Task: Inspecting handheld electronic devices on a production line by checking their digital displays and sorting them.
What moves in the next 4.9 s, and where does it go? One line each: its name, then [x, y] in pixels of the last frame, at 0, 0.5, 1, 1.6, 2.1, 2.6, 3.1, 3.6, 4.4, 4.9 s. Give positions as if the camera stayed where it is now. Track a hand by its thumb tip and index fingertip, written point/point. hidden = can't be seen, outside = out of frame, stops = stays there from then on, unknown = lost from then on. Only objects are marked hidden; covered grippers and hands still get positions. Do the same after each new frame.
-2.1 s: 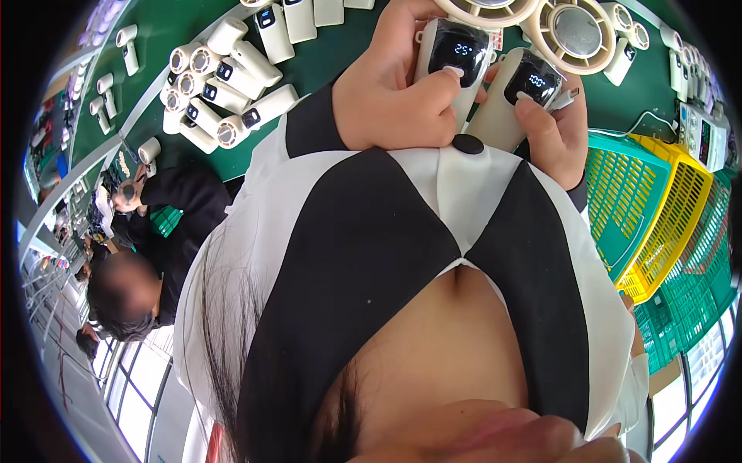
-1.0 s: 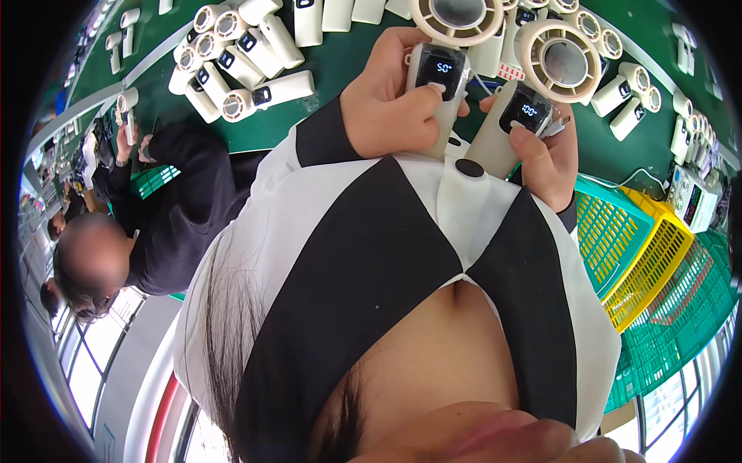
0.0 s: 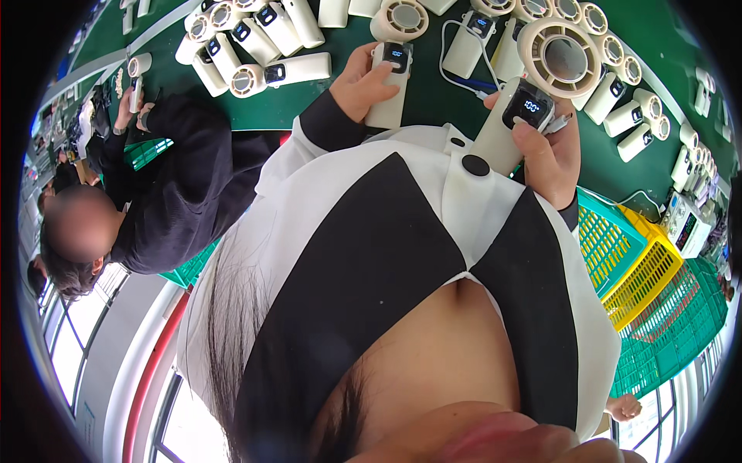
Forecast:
cream handheld fan: [529, 109] [520, 88] [469, 33] [172, 98] [182, 112] [312, 92] [333, 91] [308, 89] [339, 76] [342, 68]
white charging cable: [559, 123] [438, 64] [432, 61] [424, 57] [419, 56] [449, 21] [444, 23] [441, 24] [445, 21] [450, 20]
left hand: [385, 81]/[389, 48] [399, 61]/[398, 56] [462, 68]/[465, 62] [275, 70]/[231, 8] [282, 81]/[233, 21] [335, 100]/[328, 66] [349, 107]/[345, 76] [334, 111]/[330, 67] [358, 99]/[357, 62] [360, 92]/[359, 58]
right hand: [517, 131]/[528, 81] [514, 105]/[517, 63] [475, 54]/[465, 21] [467, 58]/[453, 37] [459, 73]/[450, 54] [440, 94]/[442, 86] [440, 101]/[442, 96] [430, 103]/[432, 97] [415, 72]/[425, 73] [413, 74]/[425, 73]

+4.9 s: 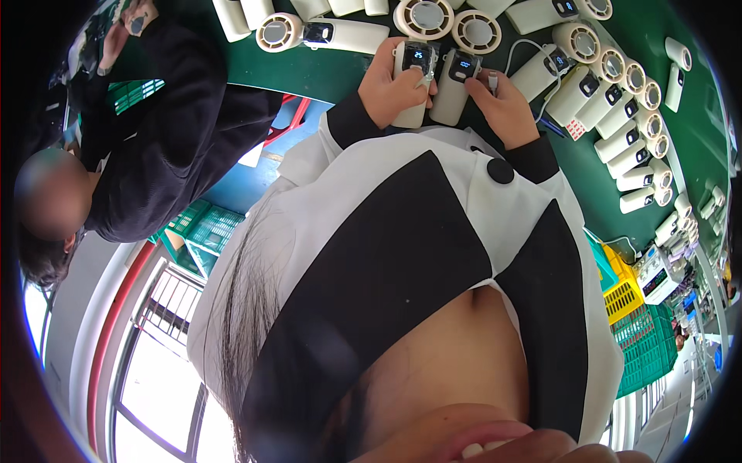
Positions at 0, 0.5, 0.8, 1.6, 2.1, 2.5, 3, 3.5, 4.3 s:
cream handheld fan: [415, 60] [416, 59] [415, 58] [420, 58] [421, 57] [394, 48] [445, 35] stops
cream handheld fan: [645, 199] [645, 199] [645, 199] [645, 199] [645, 199] [645, 199] [655, 200] [644, 280] [706, 285]
white charging cable: [527, 43] [527, 42] [526, 41] [541, 45] [643, 178] [636, 191] [638, 169] [618, 212] hidden
left hand: [413, 85]/[422, 46] [411, 84]/[419, 44] [411, 83]/[420, 41] [413, 80]/[423, 43] [407, 72]/[413, 41] [397, 50]/[392, 41] [422, 26]/[413, 19] [617, 184]/[631, 189] [639, 200]/[645, 201]
right hand: [472, 82]/[477, 81] [474, 86]/[478, 82] [474, 86]/[479, 82] [618, 112]/[599, 82] [692, 336]/[706, 308] [634, 231]/[627, 230] [638, 191]/[637, 200] [624, 284]/[628, 271] [689, 238]/[691, 221]

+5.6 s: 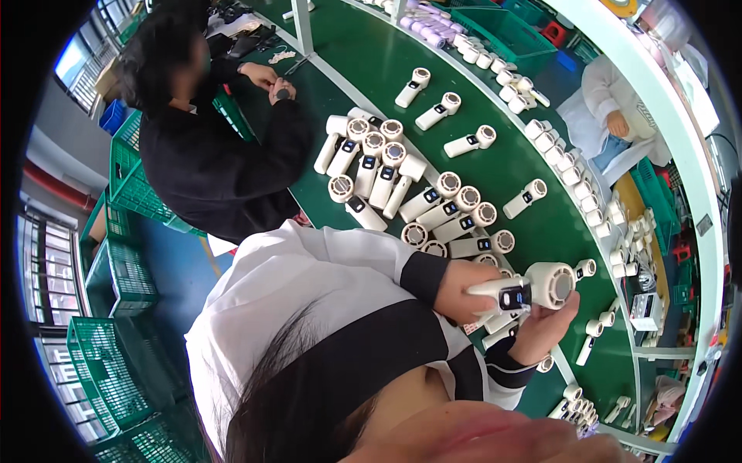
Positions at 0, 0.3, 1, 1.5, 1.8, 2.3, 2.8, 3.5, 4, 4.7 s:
cream handheld fan: [514, 296] [522, 279] [394, 118] [549, 266] [557, 269] [555, 276] [567, 275] [594, 306] [596, 331] [596, 331]
cream handheld fan: [533, 362] [533, 362] [533, 362] [533, 362] [533, 362] [533, 362] [533, 362] [533, 362] [532, 373] [546, 378]
white charging cable: hidden hidden [491, 345] [512, 349] [515, 355] [510, 363] [512, 384] [505, 380] [510, 374] [487, 407]
left hand: [484, 316]/[502, 292] [485, 286]/[520, 273] [405, 204]/[459, 92] [503, 274]/[522, 263] [499, 283]/[527, 277] [498, 289]/[502, 284] [505, 268]/[535, 239] [584, 311]/[583, 313] [551, 330]/[557, 326] [495, 371]/[501, 373]
right hand: [569, 294]/[561, 277] [548, 292]/[543, 273] [495, 292]/[496, 289] [517, 287]/[510, 291] [511, 306]/[505, 311] [517, 303]/[510, 306] [529, 334]/[524, 332] [508, 372]/[506, 380] [512, 365]/[512, 378] [519, 367]/[529, 378]

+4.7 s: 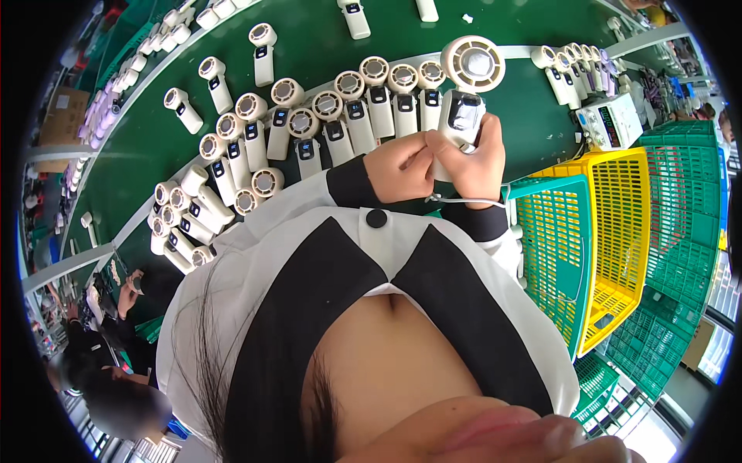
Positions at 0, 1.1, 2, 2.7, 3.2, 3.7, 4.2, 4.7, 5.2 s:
cream handheld fan: [463, 115] [442, 106] [470, 92] [480, 87] [501, 75] [482, 76] [502, 93] [508, 124] [484, 171]
cream handheld fan: [354, 14] [354, 14] [354, 14] [354, 14] hidden hidden hidden [399, 19] [361, 129]
white charging cable: [473, 201] [465, 194] [474, 167] [476, 165] [488, 149] [479, 155] [487, 159] [486, 195] [480, 250]
left hand: [430, 166]/[437, 159] [428, 145]/[433, 141] [451, 136]/[457, 124] [406, 45]/[401, 42] [439, 23]/[428, 24] [429, 3]/[424, 5] [462, 20]/[460, 23] [421, 17]/[429, 22] [365, 156]/[382, 118]
right hand: [435, 136]/[467, 123] [439, 124]/[436, 110] [463, 114]/[460, 94] [473, 110]/[471, 88] [489, 100]/[483, 79] [472, 102]/[470, 83] [484, 116]/[484, 99] [487, 143]/[489, 120] [468, 185]/[475, 149]

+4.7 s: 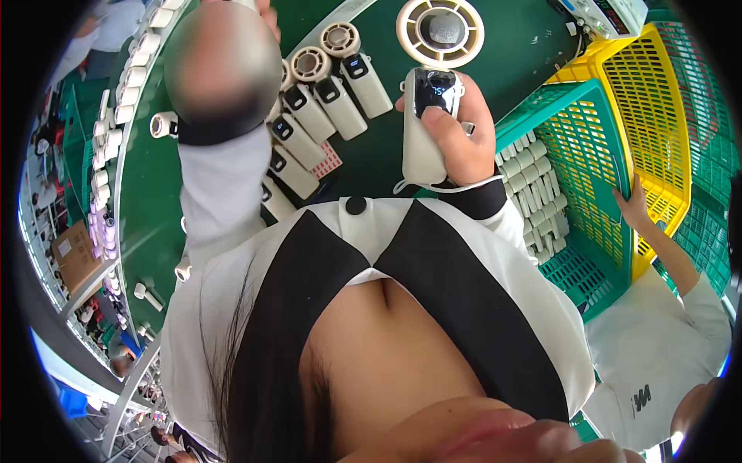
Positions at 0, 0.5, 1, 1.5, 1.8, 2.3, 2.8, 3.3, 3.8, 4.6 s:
cream handheld fan: [435, 93] [413, 188] [337, 248] [300, 264] [290, 270] [300, 271] [290, 256] [295, 246] [307, 240] [296, 250]
cream handheld fan: [238, 29] [264, 202] [264, 269] [245, 288] [235, 299] [247, 280] [243, 259] [246, 253] [247, 279] [248, 289]
white charging cable: [452, 189] [449, 281] [406, 325] [377, 337] [363, 340] [371, 342] [398, 304] [400, 288] [377, 308] [362, 310]
left hand: [240, 23]/[261, 12] [277, 234]/[274, 176] [284, 279]/[252, 232] [271, 294]/[223, 242] [263, 298]/[224, 259] [273, 287]/[238, 242] [260, 282]/[238, 221] [261, 275]/[240, 217] [274, 278]/[241, 238] [280, 287]/[241, 240]
right hand: [428, 117]/[423, 76] [403, 217]/[397, 159] [340, 270]/[321, 229] [308, 281]/[280, 245] [299, 286]/[269, 250] [306, 288]/[281, 251] [300, 279]/[278, 251] [304, 269]/[286, 230] [311, 263]/[288, 225] [303, 274]/[280, 227]

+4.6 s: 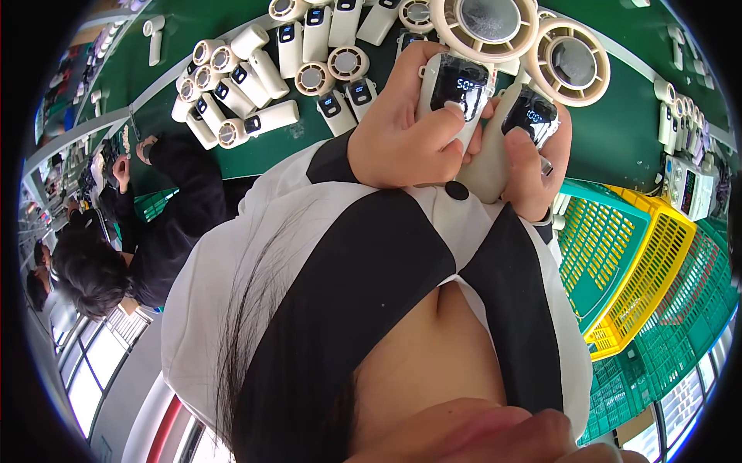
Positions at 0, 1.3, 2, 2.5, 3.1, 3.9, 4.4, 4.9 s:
cream handheld fan: [530, 118] [452, 95] [431, 108] [411, 117] [443, 115] [586, 107] [583, 98] [583, 98]
cream handheld fan: [460, 88] [409, 87] [399, 103] [379, 113] [376, 90] stops
white charging cable: [541, 221] [519, 201] [506, 145] [477, 130] [490, 126] [574, 125] [628, 25] [575, 139]
left hand: [439, 127]/[467, 48] [414, 123]/[422, 55] [415, 118]/[400, 94] [398, 123]/[382, 99] [395, 131]/[392, 112] [462, 123]/[461, 113] [500, 66]/[508, 64] [360, 50]/[366, 45]
right hand: [513, 140]/[529, 88] [481, 123]/[486, 76] [455, 111]/[454, 95] [421, 112]/[426, 105] [443, 112]/[450, 112] [586, 98]/[582, 108] [624, 17]/[624, 23] [603, 4]/[607, 10]

